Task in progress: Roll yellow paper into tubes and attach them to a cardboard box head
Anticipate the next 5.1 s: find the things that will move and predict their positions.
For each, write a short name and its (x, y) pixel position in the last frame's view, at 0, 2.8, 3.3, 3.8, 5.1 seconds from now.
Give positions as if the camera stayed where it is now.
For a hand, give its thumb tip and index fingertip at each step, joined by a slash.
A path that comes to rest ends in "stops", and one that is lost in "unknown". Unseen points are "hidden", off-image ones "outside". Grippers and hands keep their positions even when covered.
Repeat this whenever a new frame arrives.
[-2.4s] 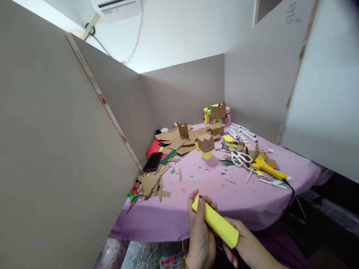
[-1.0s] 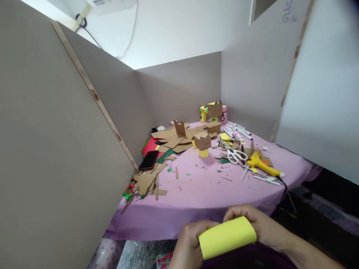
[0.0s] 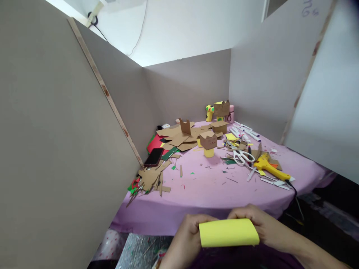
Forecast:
rolled yellow paper tube: (229, 233) (195, 148) (200, 166) (204, 158) (204, 168)
left hand: (217, 233)/(226, 227) (187, 144)/(195, 146) (185, 162)/(195, 160) (197, 157)/(198, 160) (188, 164)/(190, 169)

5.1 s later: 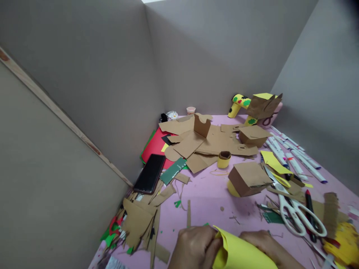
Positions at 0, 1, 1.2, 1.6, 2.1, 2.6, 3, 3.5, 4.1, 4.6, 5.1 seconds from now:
rolled yellow paper tube: (242, 253) (254, 263) (255, 267) (242, 258) (247, 245) (247, 245) (246, 245) (237, 252) (237, 251) (228, 244) (232, 236)
left hand: (213, 238)/(217, 253) (221, 250)/(211, 268) (219, 259)/outside (211, 253)/(221, 246) (215, 242)/(217, 236) (218, 232)/(222, 237) (219, 236)/(222, 243) (210, 241)/(214, 254) (210, 247)/(213, 256) (218, 241)/(219, 248) (220, 254)/(217, 250)
right hand: (247, 263)/(244, 264) (242, 256)/(248, 257) (245, 252)/(247, 256) (241, 252)/(247, 259) (246, 248)/(250, 258) (244, 240)/(243, 248) (242, 238)/(238, 240) (242, 252)/(237, 240) (248, 258)/(251, 261) (235, 242)/(228, 237) (243, 246)/(239, 240)

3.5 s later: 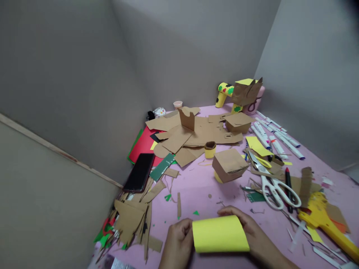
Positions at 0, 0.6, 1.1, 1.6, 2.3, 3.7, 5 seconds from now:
rolled yellow paper tube: (220, 235) (221, 234) (214, 229) (216, 221) (210, 222) (209, 225) (217, 225)
left hand: (197, 228)/(201, 239) (197, 233)/(199, 241) (204, 228)/(206, 233) (204, 239)/(202, 236) (196, 219)/(202, 220) (195, 226)/(205, 231) (194, 235)/(194, 204)
right hand: (224, 233)/(221, 223) (230, 238)/(233, 240) (218, 226)/(214, 223) (226, 228)/(224, 224) (223, 222)/(214, 221) (224, 223)/(219, 234) (231, 219)/(225, 225)

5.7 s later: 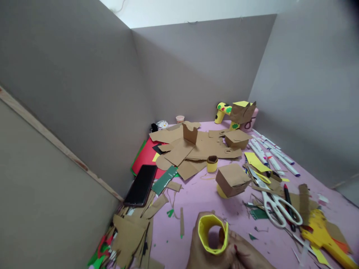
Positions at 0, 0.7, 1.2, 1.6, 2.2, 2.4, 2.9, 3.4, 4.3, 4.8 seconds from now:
rolled yellow paper tube: (213, 234) (204, 168) (213, 140) (217, 150) (217, 154) (217, 155) (217, 155) (217, 155) (215, 160) (217, 161)
left hand: (237, 249)/(222, 223) (197, 165)/(203, 162) (206, 148)/(205, 128) (203, 140)/(205, 145) (208, 150)/(209, 148) (209, 152)/(211, 149) (208, 152)/(211, 149) (209, 150)/(212, 149) (213, 150)/(215, 151) (215, 151)/(217, 152)
right hand: (223, 233)/(217, 238) (240, 161)/(236, 166) (226, 147)/(225, 150) (229, 159)/(228, 160) (229, 162)/(229, 163) (229, 164)/(228, 164) (228, 163)/(227, 162) (246, 196)/(253, 187) (225, 197)/(243, 182) unknown

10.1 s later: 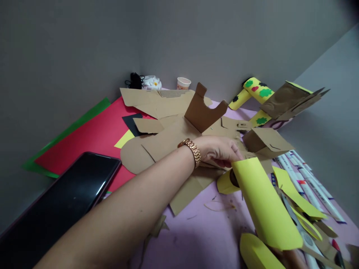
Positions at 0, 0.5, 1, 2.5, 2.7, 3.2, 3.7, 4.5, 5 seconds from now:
rolled yellow paper tube: (266, 203) (265, 198) (255, 173) hidden hidden hidden hidden hidden hidden
left hand: (242, 171)/(244, 167) (242, 166)/(245, 165) (241, 160)/(235, 154) unknown

